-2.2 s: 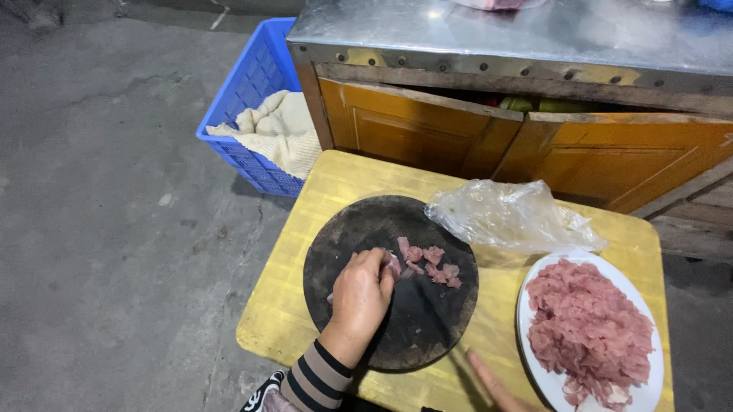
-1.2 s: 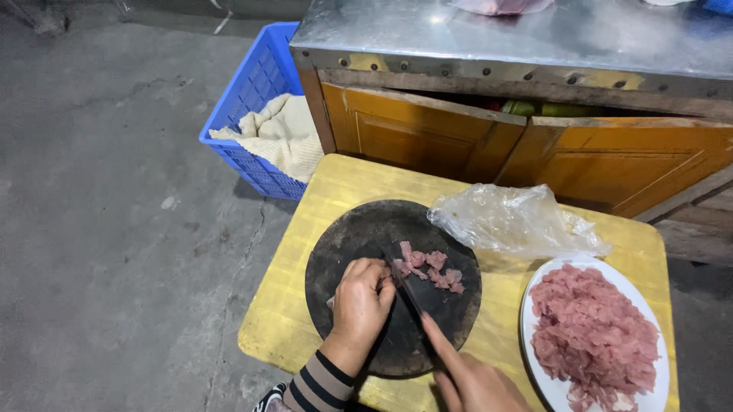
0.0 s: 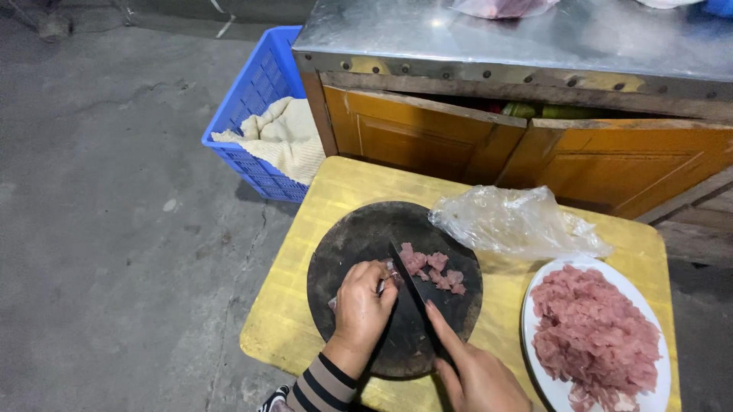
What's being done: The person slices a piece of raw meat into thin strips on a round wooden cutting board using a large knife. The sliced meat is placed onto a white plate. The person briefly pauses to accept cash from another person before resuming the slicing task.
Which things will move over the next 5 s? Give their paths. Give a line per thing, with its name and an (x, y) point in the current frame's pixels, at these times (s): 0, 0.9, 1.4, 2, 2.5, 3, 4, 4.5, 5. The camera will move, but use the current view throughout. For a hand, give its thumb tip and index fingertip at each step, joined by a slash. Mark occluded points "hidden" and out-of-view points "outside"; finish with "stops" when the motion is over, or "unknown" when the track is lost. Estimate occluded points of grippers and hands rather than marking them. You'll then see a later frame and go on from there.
large dark kitchen knife: (415, 291) (393, 271) (420, 304) (396, 282) (396, 273) (428, 292) (400, 291) (408, 297) (415, 302)
left hand: (386, 281)/(388, 275) (386, 282)/(385, 286) (386, 282)/(387, 284) (389, 281)/(383, 285) (388, 280)/(387, 283) (393, 279)/(396, 275) (386, 284)/(380, 289) (387, 281)/(387, 280) (386, 283)/(382, 286)
right hand: (437, 365)/(427, 302) (422, 353)/(408, 293) (451, 387)/(435, 317) (430, 364)/(414, 303) (422, 352)/(409, 293) (449, 369)/(442, 303) (429, 374)/(414, 308) (435, 382)/(423, 316) (448, 390)/(430, 323)

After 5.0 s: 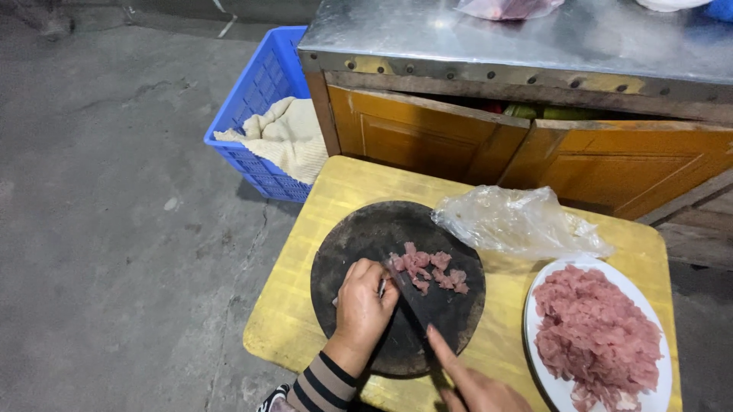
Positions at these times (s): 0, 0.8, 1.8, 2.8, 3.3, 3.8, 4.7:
large dark kitchen knife: (413, 304) (385, 268) (409, 310) (395, 291) (396, 284) (400, 305) (404, 308)
right hand: (446, 393)/(428, 326) (411, 349)/(398, 291) (438, 399)/(425, 334) (422, 373)/(410, 308) (420, 365)/(412, 302) (430, 389)/(416, 324) (432, 391)/(417, 323)

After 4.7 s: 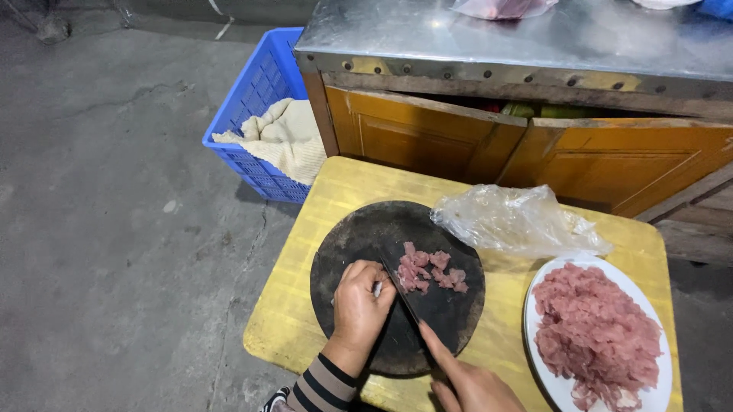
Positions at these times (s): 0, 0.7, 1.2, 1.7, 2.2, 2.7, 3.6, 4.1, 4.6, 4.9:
large dark kitchen knife: (405, 302) (400, 304) (400, 298) (407, 306) (438, 279) (403, 310) (399, 304) (398, 301) (401, 290) (400, 309)
left hand: (382, 282)/(383, 284) (382, 288)/(376, 287) (382, 283)/(378, 285) (382, 282)/(381, 281) (389, 293)/(383, 267) (381, 286)/(380, 287) (384, 280)/(385, 278) (377, 284)/(382, 283) (380, 280)/(383, 280) (382, 281)/(378, 285)
right hand: (434, 384)/(419, 317) (430, 389)/(414, 323) (427, 382)/(415, 318) (437, 390)/(421, 322) (458, 364)/(456, 299) (444, 400)/(424, 346) (427, 394)/(414, 333) (426, 387)/(409, 319) (426, 368)/(417, 304) (436, 397)/(417, 335)

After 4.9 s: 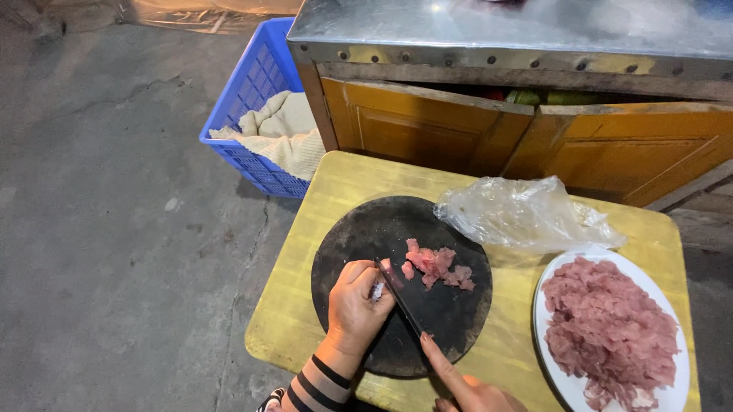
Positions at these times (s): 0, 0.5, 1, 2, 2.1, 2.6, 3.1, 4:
large dark kitchen knife: (404, 310) (401, 302) (400, 303) (384, 281) (384, 286) (383, 282) (382, 275) (399, 311)
right hand: (443, 401)/(422, 337) (432, 389)/(414, 320) (431, 389)/(414, 318) (415, 367)/(401, 302) (418, 371)/(402, 305) (416, 366)/(401, 302) (412, 357)/(398, 296) (430, 395)/(412, 326)

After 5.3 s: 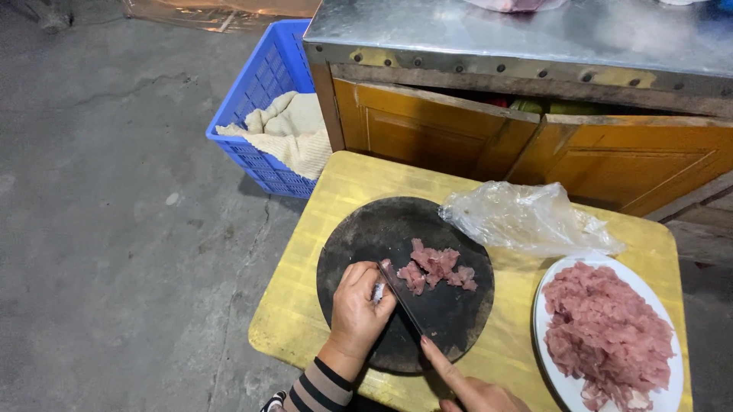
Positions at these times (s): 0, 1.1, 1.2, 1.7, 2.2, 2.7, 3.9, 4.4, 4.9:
large dark kitchen knife: (407, 310) (393, 280) (385, 264) (410, 309) (392, 292) (391, 283) (390, 283) (386, 275) (382, 269)
right hand: (444, 404)/(422, 338) (420, 364)/(405, 303) (413, 347)/(395, 288) (444, 394)/(429, 324) (426, 380)/(410, 315) (420, 370)/(405, 305) (420, 367)/(405, 304) (417, 357)/(400, 295) (414, 351)/(397, 291)

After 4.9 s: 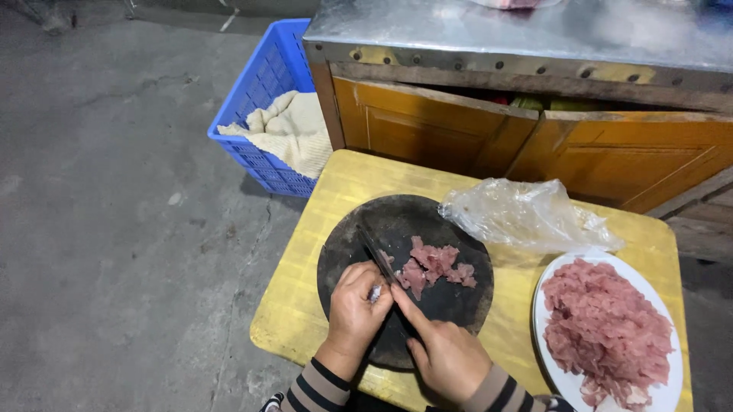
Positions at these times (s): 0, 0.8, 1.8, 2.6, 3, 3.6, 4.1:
large dark kitchen knife: (381, 265) (384, 280) (382, 266) (404, 304) (395, 301) (384, 273) (386, 278)
right hand: (413, 347)/(396, 287) (419, 364)/(401, 301) (412, 349)/(396, 289) (441, 402)/(425, 336) (430, 391)/(411, 326) (412, 353)/(396, 294) (415, 359)/(402, 301)

